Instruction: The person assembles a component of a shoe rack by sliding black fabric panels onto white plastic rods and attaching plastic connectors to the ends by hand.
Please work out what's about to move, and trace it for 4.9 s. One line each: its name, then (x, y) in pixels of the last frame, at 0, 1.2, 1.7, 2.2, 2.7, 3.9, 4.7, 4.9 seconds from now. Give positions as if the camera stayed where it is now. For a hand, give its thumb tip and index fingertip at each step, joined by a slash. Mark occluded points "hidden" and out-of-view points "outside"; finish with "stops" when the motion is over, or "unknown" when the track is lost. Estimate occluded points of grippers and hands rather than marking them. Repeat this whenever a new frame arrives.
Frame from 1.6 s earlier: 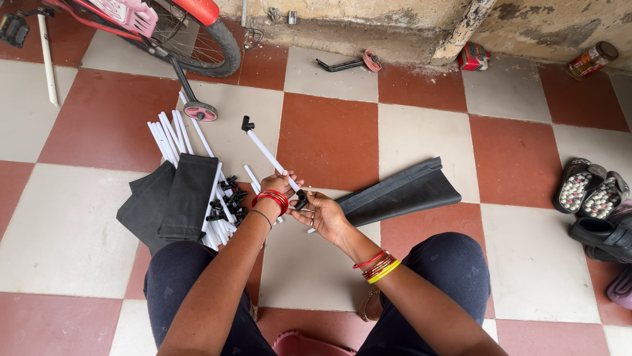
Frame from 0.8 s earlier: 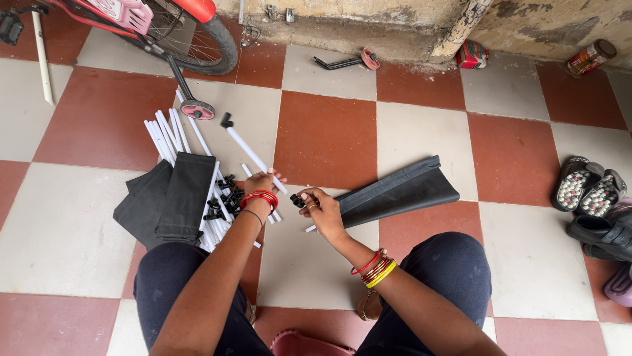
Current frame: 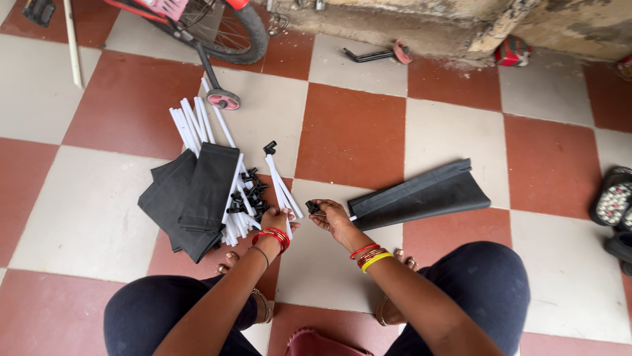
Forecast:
short white plastic rod: (279, 194) (254, 201) (268, 197) (305, 199) (323, 194) (295, 177) (293, 171) (288, 171)
black plastic connector: (270, 148) (246, 169) (268, 163) (333, 170) (369, 191) (334, 219) (330, 221) (328, 220)
left hand: (285, 208)/(288, 211) (264, 225)/(270, 228) (269, 221)/(276, 225) (283, 221)/(291, 226) (294, 202)/(291, 190) (305, 180)/(312, 187) (303, 177)/(306, 185) (300, 174)/(305, 185)
right hand: (322, 204)/(314, 203) (266, 207)/(262, 207) (288, 189)/(287, 182) (331, 182)/(329, 151) (363, 195)/(363, 186) (333, 229)/(340, 217) (340, 215)/(323, 225) (341, 208)/(335, 214)

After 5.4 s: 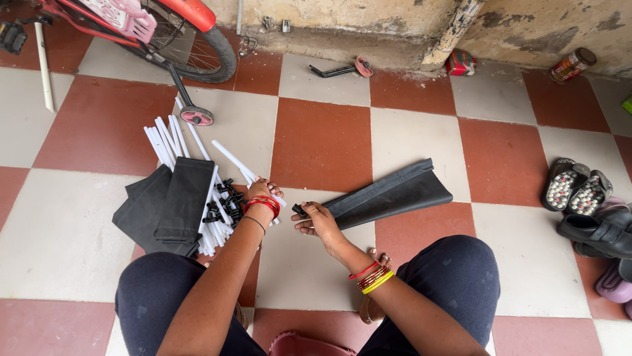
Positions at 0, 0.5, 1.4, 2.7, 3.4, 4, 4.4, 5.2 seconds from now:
short white plastic rod: (248, 172) (247, 185) (214, 209) (210, 200) (244, 192) stops
black plastic connector: (299, 210) (293, 212) (250, 213) hidden hidden hidden hidden hidden
left hand: (257, 171)/(266, 178) (255, 194)/(262, 201) (224, 226)/(230, 223) (229, 228)/(221, 220) (246, 219)/(238, 216) (255, 217)/(251, 216) (260, 223)/(265, 221) (271, 226)/(277, 226)
right hand: (305, 203)/(300, 209) (297, 206)/(290, 210) (258, 211)/(256, 213) (231, 219)/(228, 214) (258, 215)/(257, 204) (264, 218)/(262, 208) (306, 225)/(306, 226) (313, 211)/(316, 216)

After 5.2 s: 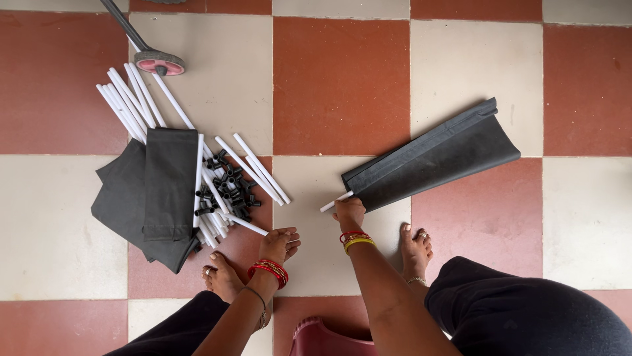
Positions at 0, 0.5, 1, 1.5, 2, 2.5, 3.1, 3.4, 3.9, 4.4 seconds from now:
black fabric panel: (434, 158) (418, 145) (376, 133) (370, 133) (376, 138) (383, 168) (409, 190) (419, 183) (417, 185) (407, 190)
long white plastic rod: (337, 202) (334, 205) (317, 209) (321, 204) (318, 217) (298, 227) (287, 215) (288, 198) (289, 198) (278, 202)
long white plastic rod: hidden hidden (378, 231) (353, 242) (324, 247) (297, 246) (297, 248) (298, 205) (293, 215) (286, 223)
left hand: (287, 233)/(294, 230) (295, 228)/(302, 226) (299, 224)/(306, 221) (322, 227)/(314, 222) (312, 229)/(310, 225) (275, 234)/(282, 229) (258, 230)/(268, 225) (215, 224)/(228, 217) (262, 222)/(273, 198) (264, 215)/(274, 207)
right hand: (336, 200)/(340, 203) (330, 208)/(338, 204) (315, 215)/(320, 205) (321, 226)/(324, 214) (350, 217)/(355, 202) (377, 214)/(362, 192) (369, 213)/(370, 203) (382, 199)/(385, 190) (376, 197)/(378, 190) (365, 202)/(369, 194)

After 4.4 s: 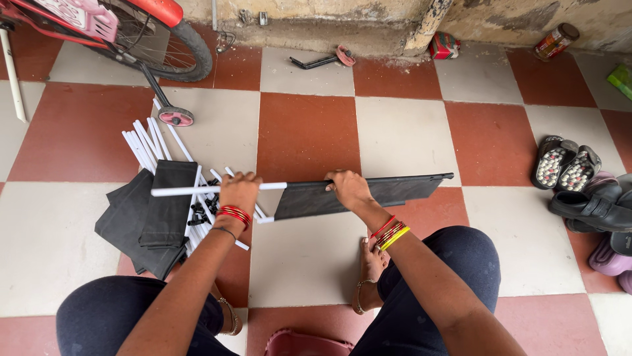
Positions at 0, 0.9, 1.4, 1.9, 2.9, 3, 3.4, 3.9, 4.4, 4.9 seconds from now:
black fabric panel: (361, 194) (356, 195) (358, 185) (340, 197) (348, 209) (348, 217) stops
long white plastic rod: (262, 187) (224, 191) (202, 184) (189, 191) (141, 173) (150, 175) (195, 164) (213, 181) (202, 172) (199, 170)
long white plastic rod: (266, 220) (266, 229) (264, 196) (260, 231) (274, 204) stops
left hand: (251, 191)/(259, 186) (260, 192)/(268, 188) (233, 185)/(239, 184) (249, 192)/(265, 186) (224, 192)/(231, 194) (228, 194)/(234, 196) (231, 202)/(236, 195) (242, 217)/(236, 206) (238, 217)/(237, 214) (237, 221)/(240, 217)
right hand: (327, 185)/(329, 182) (324, 185)/(325, 182) (325, 182)/(327, 177) (320, 186)/(321, 180) (308, 198)/(303, 187) (294, 212)/(287, 199) (279, 234)/(276, 234) (258, 236)/(258, 240) (245, 211)/(234, 216) (230, 215)/(231, 211)

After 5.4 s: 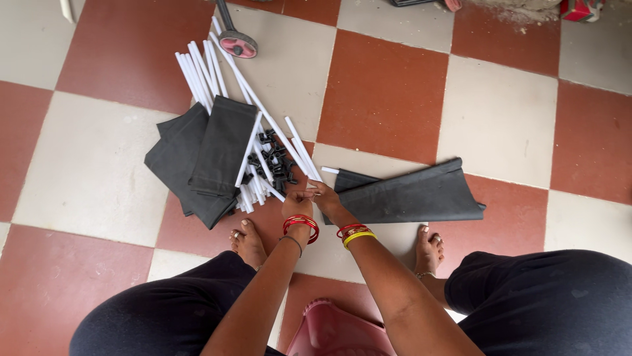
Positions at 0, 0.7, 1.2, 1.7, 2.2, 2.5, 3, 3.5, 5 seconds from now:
black fabric panel: (407, 196) (404, 199) (406, 193) (415, 198) (408, 179) (421, 159) (461, 138) (468, 153) (471, 155)
long white plastic rod: (330, 170) (330, 170) (331, 165) (333, 176) (337, 160) (341, 163) (341, 174) (355, 157) (315, 135)
left hand: (309, 194)/(308, 196) (335, 211)/(335, 205) (341, 209)/(345, 205) (348, 210)/(351, 207) (343, 204)/(349, 203) (347, 189)/(350, 184) (351, 181)/(342, 169) (345, 173)/(345, 169) (294, 148)/(303, 139)
right hand: (311, 196)/(309, 182) (368, 209)/(367, 204) (377, 173)/(375, 167) (377, 183)/(377, 176) (390, 171)/(385, 163) (406, 171)/(398, 161) (422, 177)/(408, 171) (459, 174)/(439, 160) (445, 161)/(444, 153)

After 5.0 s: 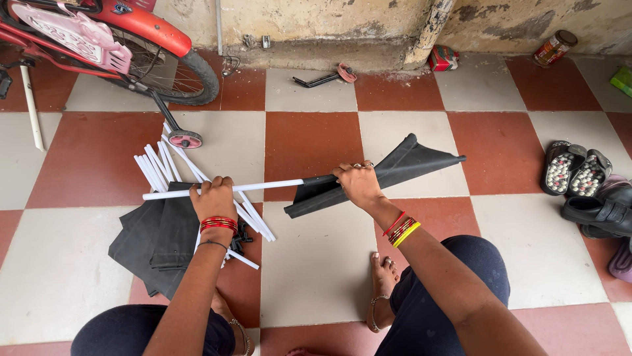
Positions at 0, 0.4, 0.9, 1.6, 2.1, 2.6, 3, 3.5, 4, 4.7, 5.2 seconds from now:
black fabric panel: (375, 176) (374, 180) (372, 188) (364, 191) (351, 193) (335, 197) stops
long white plastic rod: (247, 187) (242, 203) (224, 193) (210, 206) (186, 199) (176, 194) (183, 189) (209, 199) (190, 184) (185, 174) (186, 176)
left hand: (220, 195)/(227, 187) (264, 204)/(273, 190) (252, 194)/(259, 185) (264, 205)/(274, 194) (246, 195)/(251, 191) (237, 200)/(244, 195) (240, 207)/(248, 199) (250, 217)/(248, 197) (242, 214)/(226, 197) (234, 219)/(219, 214) (245, 224)/(230, 216)
right hand: (342, 181)/(339, 175) (346, 184)/(332, 180) (355, 186)/(341, 180) (346, 188)/(333, 183) (349, 184)/(348, 181) (320, 183)/(322, 178) (307, 219)/(299, 217) (286, 237)/(281, 240) (253, 210)/(242, 217) (227, 233)/(230, 220) (236, 237)/(237, 220)

